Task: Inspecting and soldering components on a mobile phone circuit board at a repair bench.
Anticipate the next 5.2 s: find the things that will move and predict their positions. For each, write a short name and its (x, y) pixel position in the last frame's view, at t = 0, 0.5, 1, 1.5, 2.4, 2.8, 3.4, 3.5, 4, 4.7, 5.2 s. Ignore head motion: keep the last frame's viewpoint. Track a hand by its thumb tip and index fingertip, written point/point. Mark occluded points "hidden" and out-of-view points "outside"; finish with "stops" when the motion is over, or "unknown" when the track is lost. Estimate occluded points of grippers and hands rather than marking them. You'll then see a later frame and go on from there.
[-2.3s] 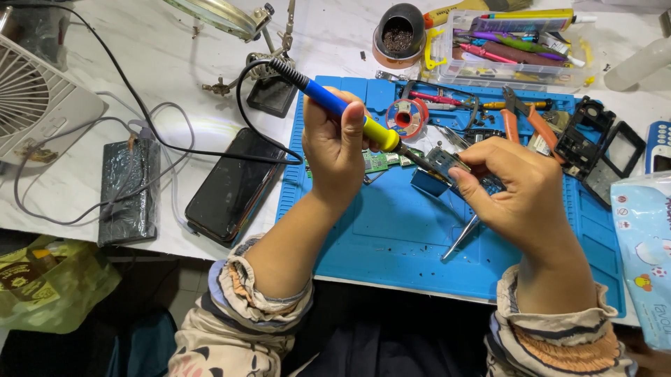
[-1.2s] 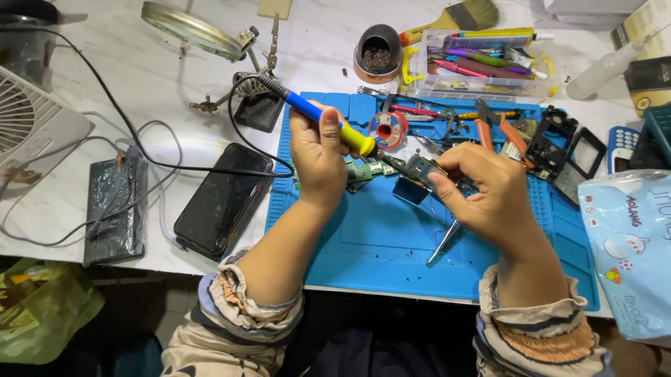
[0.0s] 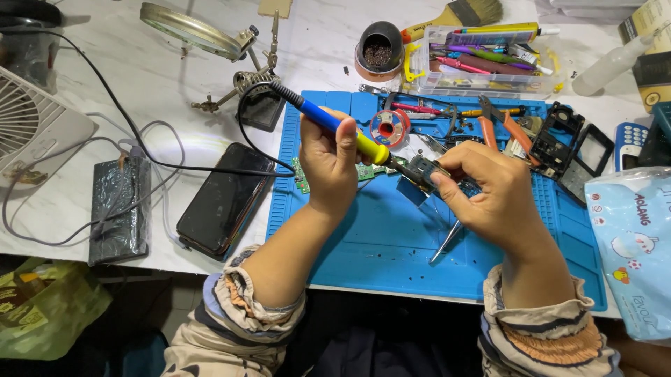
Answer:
blue and yellow soldering iron: (352, 136) (338, 130) (348, 131) (347, 131) (349, 132) (353, 132) (351, 131) (352, 131) (350, 130) (350, 118) (353, 122)
green phone circuit board with white keypad: (426, 172) (425, 171) (427, 171) (428, 172) (434, 167) (433, 167) (434, 166) (435, 165) stops
left hand: (347, 125)/(345, 124) (329, 119)/(331, 116) (344, 123)/(342, 122) (342, 121)/(338, 121) (346, 121)/(340, 123) (350, 122)/(345, 122) (347, 120)/(340, 120) (347, 121)/(340, 121) (346, 118)/(339, 118) (344, 107)/(336, 106) (352, 108)/(338, 100)
right hand: (435, 167)/(440, 175) (436, 166)/(438, 174) (439, 172)/(446, 174) (439, 172)/(447, 173) (444, 166)/(454, 176) (444, 168)/(454, 178) (444, 166)/(455, 176) (445, 166)/(454, 176) (444, 166)/(454, 177) (448, 166)/(457, 177) (448, 163)/(451, 172)

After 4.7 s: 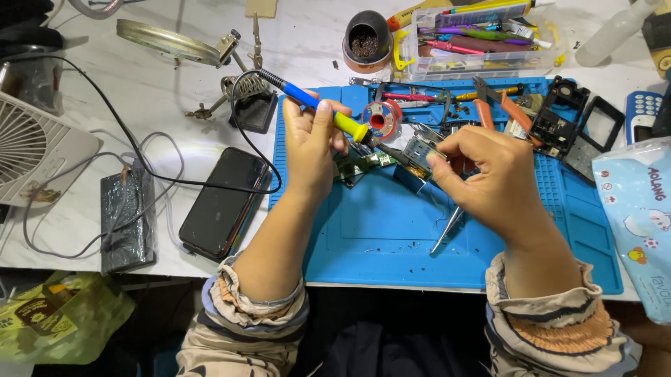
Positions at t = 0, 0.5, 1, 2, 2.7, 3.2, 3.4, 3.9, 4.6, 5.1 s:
blue and yellow soldering iron: (331, 114) (335, 117) (336, 118) (337, 119) (337, 117) (339, 119) (346, 121) (344, 121) (336, 119) (343, 120)
left hand: (324, 103)/(316, 103) (332, 104)/(319, 97) (334, 103)/(320, 100) (334, 103)/(322, 101) (334, 100)/(325, 100) (338, 103)/(328, 101) (342, 106)/(332, 103) (340, 105)/(328, 103) (332, 102)/(323, 102) (338, 104)/(327, 103)

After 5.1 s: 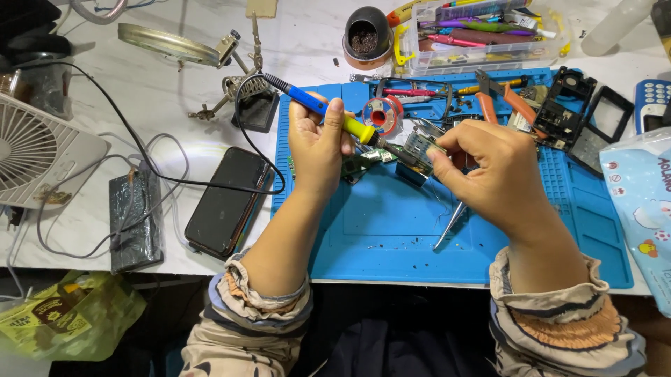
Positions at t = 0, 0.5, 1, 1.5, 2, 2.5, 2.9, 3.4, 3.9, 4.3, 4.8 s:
blue and yellow soldering iron: (341, 117) (336, 116) (333, 116) (336, 117) (340, 119) (337, 118) (341, 119) (342, 119) (320, 112) (334, 119) (339, 120)
left hand: (336, 101)/(325, 101) (332, 101)/(322, 100) (327, 100)/(318, 99) (333, 105)/(322, 101) (333, 106)/(323, 100) (330, 105)/(321, 98) (334, 105)/(324, 100) (335, 107)/(324, 100) (316, 101)/(307, 96) (326, 106)/(318, 99) (333, 106)/(322, 100)

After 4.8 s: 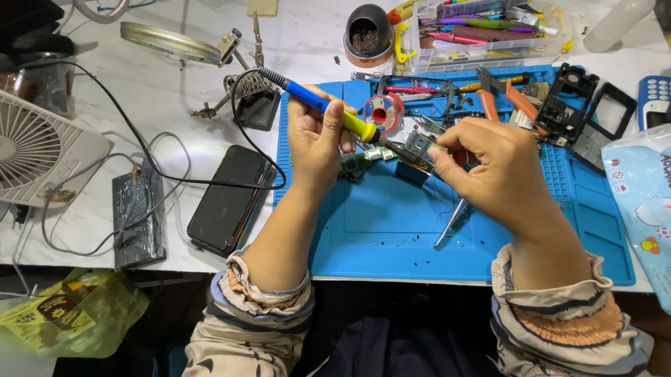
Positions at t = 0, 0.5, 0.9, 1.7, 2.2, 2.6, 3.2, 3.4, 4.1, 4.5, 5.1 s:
blue and yellow soldering iron: (341, 116) (330, 112) (335, 112) (341, 114) (303, 112) (335, 118) (340, 114) (340, 115) (332, 121) (325, 120) (325, 121)
left hand: (334, 102)/(324, 96) (323, 100)/(315, 95) (328, 99)/(319, 94) (348, 105)/(336, 106) (297, 101)/(293, 101) (329, 105)/(320, 106) (336, 103)/(327, 104) (336, 102)/(327, 103) (328, 110)/(319, 104) (319, 110)/(311, 106) (318, 110)/(311, 106)
right hand: (432, 145)/(438, 157) (438, 145)/(444, 156) (437, 142)/(442, 154) (431, 150)/(439, 158) (440, 140)/(450, 148) (439, 138)/(449, 146) (440, 137)/(451, 145) (443, 135)/(451, 143) (434, 135)/(436, 137) (437, 129)/(438, 132) (435, 139)/(438, 147)

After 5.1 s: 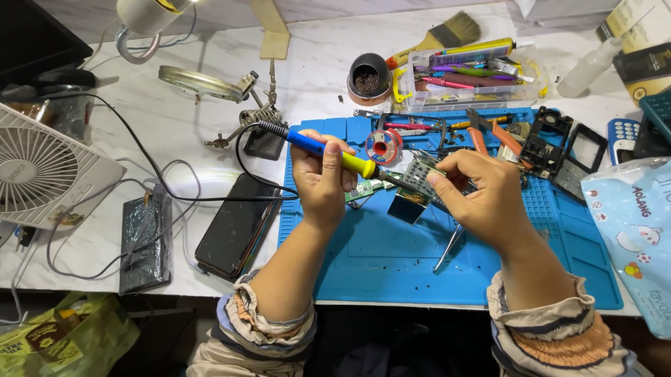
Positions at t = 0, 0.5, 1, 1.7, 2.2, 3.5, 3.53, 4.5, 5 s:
blue and yellow soldering iron: (335, 155) (350, 161) (350, 157) (353, 155) (355, 156) (354, 166) (354, 166) (370, 174) (359, 168)
green phone circuit board with white keypad: (420, 178) (416, 181) (417, 177) (418, 178) (420, 175) (422, 177) (422, 176) (423, 180) (432, 170)
left hand: (329, 145)/(323, 141) (345, 149)/(338, 147) (347, 146)/(340, 145) (349, 145)/(342, 145) (352, 146)/(345, 146) (351, 160)/(342, 157) (351, 160)/(342, 158) (378, 170)/(360, 166) (360, 167)/(348, 161)
right hand: (433, 172)/(436, 180) (431, 173)/(432, 179) (429, 172)/(431, 177) (428, 167)/(426, 176) (433, 165)/(433, 174) (436, 165)/(437, 174) (436, 165)/(437, 174) (435, 166)/(437, 174) (445, 157)/(449, 163)

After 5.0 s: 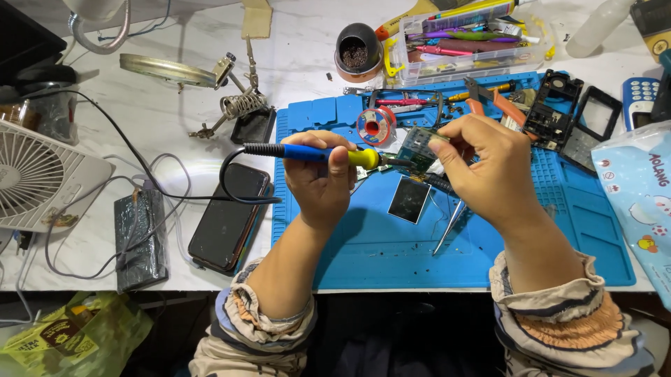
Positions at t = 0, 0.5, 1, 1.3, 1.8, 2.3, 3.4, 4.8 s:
blue and yellow soldering iron: (333, 156) (290, 159) (299, 195) (278, 288) (125, 180) (187, 127) (195, 121) (195, 121)
green phone circuit board with white keypad: (421, 150) (449, 134) (471, 93) (485, 89) (492, 89) (493, 93) (481, 106) (433, 176)
left hand: (338, 154)/(326, 148) (291, 151)/(283, 148) (305, 209)/(298, 195) (289, 296)/(273, 291) (122, 184)/(125, 178) (166, 121)/(169, 120) (260, 187)/(217, 161) (409, 177)/(435, 160)
right hand: (435, 135)/(440, 142) (488, 100)/(489, 107) (515, 89)/(523, 91) (532, 89)/(544, 86) (542, 84)/(549, 84) (544, 85)/(553, 82) (527, 88)/(538, 89) (468, 130)/(469, 127)

